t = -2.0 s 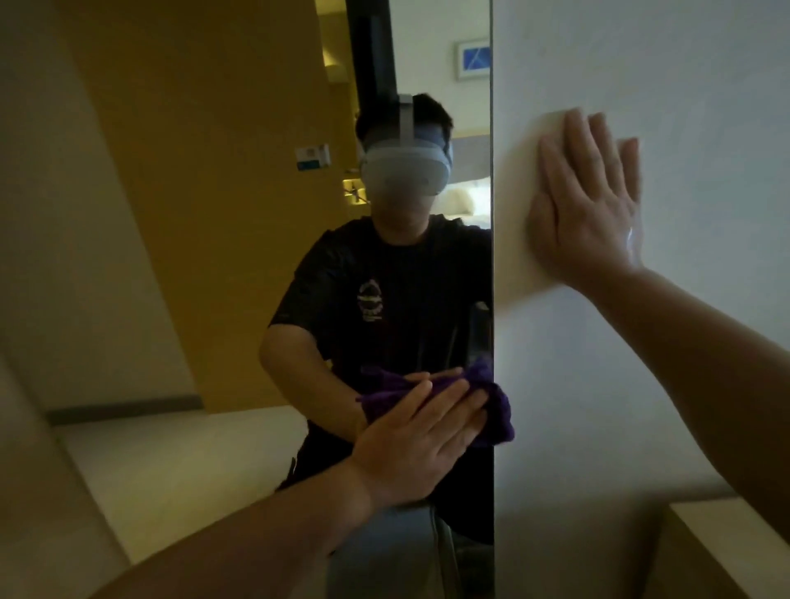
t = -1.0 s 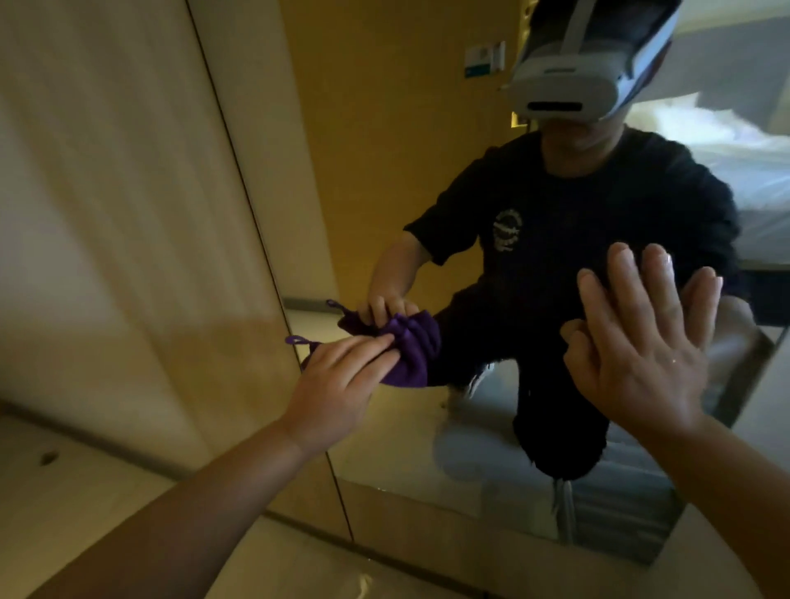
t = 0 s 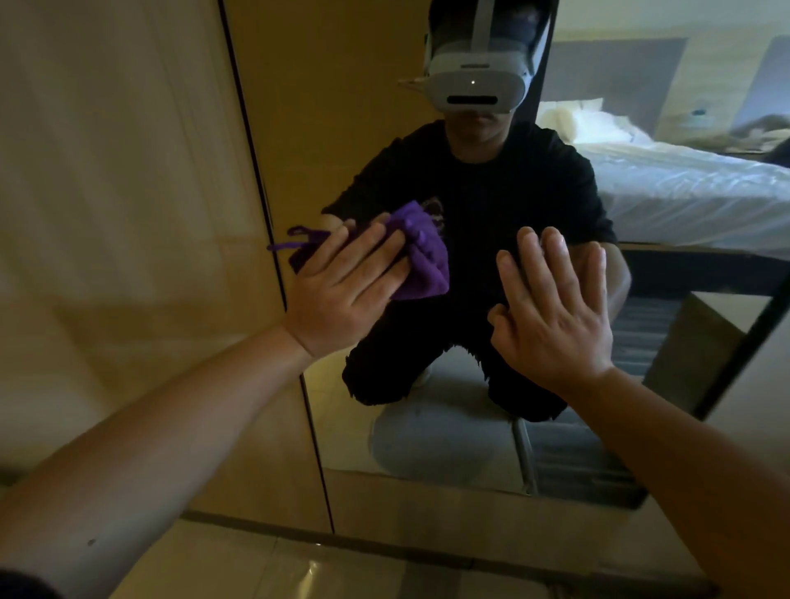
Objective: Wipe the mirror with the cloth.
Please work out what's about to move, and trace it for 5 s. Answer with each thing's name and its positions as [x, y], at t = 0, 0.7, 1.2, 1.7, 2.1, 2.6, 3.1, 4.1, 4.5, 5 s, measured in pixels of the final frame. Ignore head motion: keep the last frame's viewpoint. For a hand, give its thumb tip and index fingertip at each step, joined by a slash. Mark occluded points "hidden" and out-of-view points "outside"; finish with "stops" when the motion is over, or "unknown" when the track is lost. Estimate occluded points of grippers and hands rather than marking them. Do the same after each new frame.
purple cloth: [385, 261] [380, 390] [501, 266] [466, 406] [587, 264] [611, 307] [549, 428] [647, 408] [582, 444] [422, 421]
left hand: [389, 277]/[407, 249] [373, 385]/[389, 368] [496, 291]/[524, 263] [462, 420]/[494, 402] [583, 270]/[604, 258] [613, 344]/[651, 306] [548, 444]/[581, 427] [645, 434]/[691, 413] [588, 462]/[614, 445] [417, 426]/[443, 410]
right hand: [505, 298]/[510, 246] [532, 306]/[527, 249] [617, 282]/[634, 229] [619, 283]/[637, 228] [731, 264]/[773, 199] [737, 257]/[773, 199] [768, 262]/outside outside outside [557, 371]/[551, 329]

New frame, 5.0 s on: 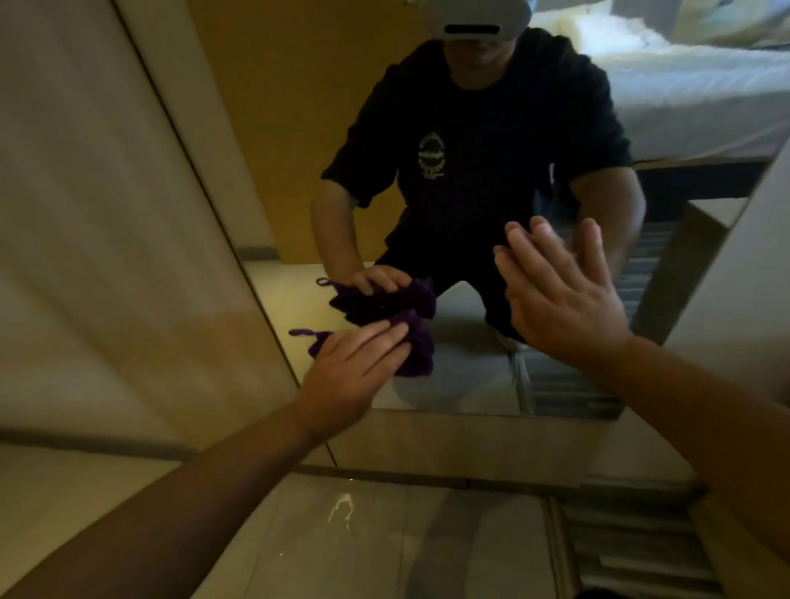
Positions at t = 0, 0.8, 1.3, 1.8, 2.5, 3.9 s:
purple cloth: [383, 347] [347, 412] [369, 406] [420, 343] [428, 404] [518, 332]
left hand: [379, 353]/[403, 335] [344, 421]/[368, 406] [356, 423]/[373, 395] [425, 360]/[445, 345] [426, 409]/[448, 391] [514, 339]/[527, 312]
right hand: [518, 285]/[505, 240] [519, 280]/[509, 238] [519, 278]/[508, 238] [522, 274]/[509, 238] [520, 275]/[508, 235] [655, 287]/[649, 243]

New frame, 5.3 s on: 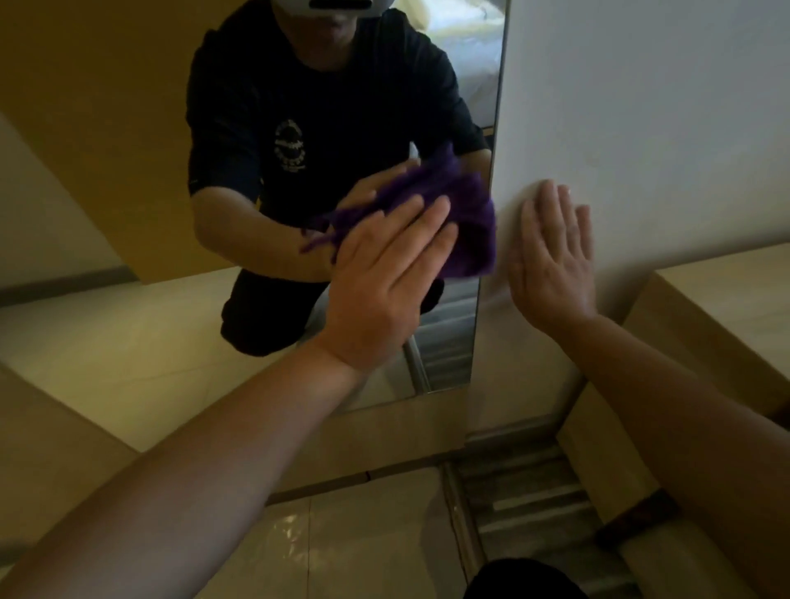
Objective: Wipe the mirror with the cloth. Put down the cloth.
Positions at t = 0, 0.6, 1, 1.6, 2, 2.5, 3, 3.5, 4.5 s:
purple cloth: [426, 233] [421, 391] [366, 413] [244, 374] hidden hidden hidden hidden outside
left hand: [421, 246]/[440, 213] [414, 401]/[432, 389] [349, 428]/[359, 417] [181, 367]/[270, 325] unknown
right hand: [513, 243]/[535, 192] [518, 242]/[538, 197] [524, 246]/[534, 196] [375, 296]/[388, 204] unknown

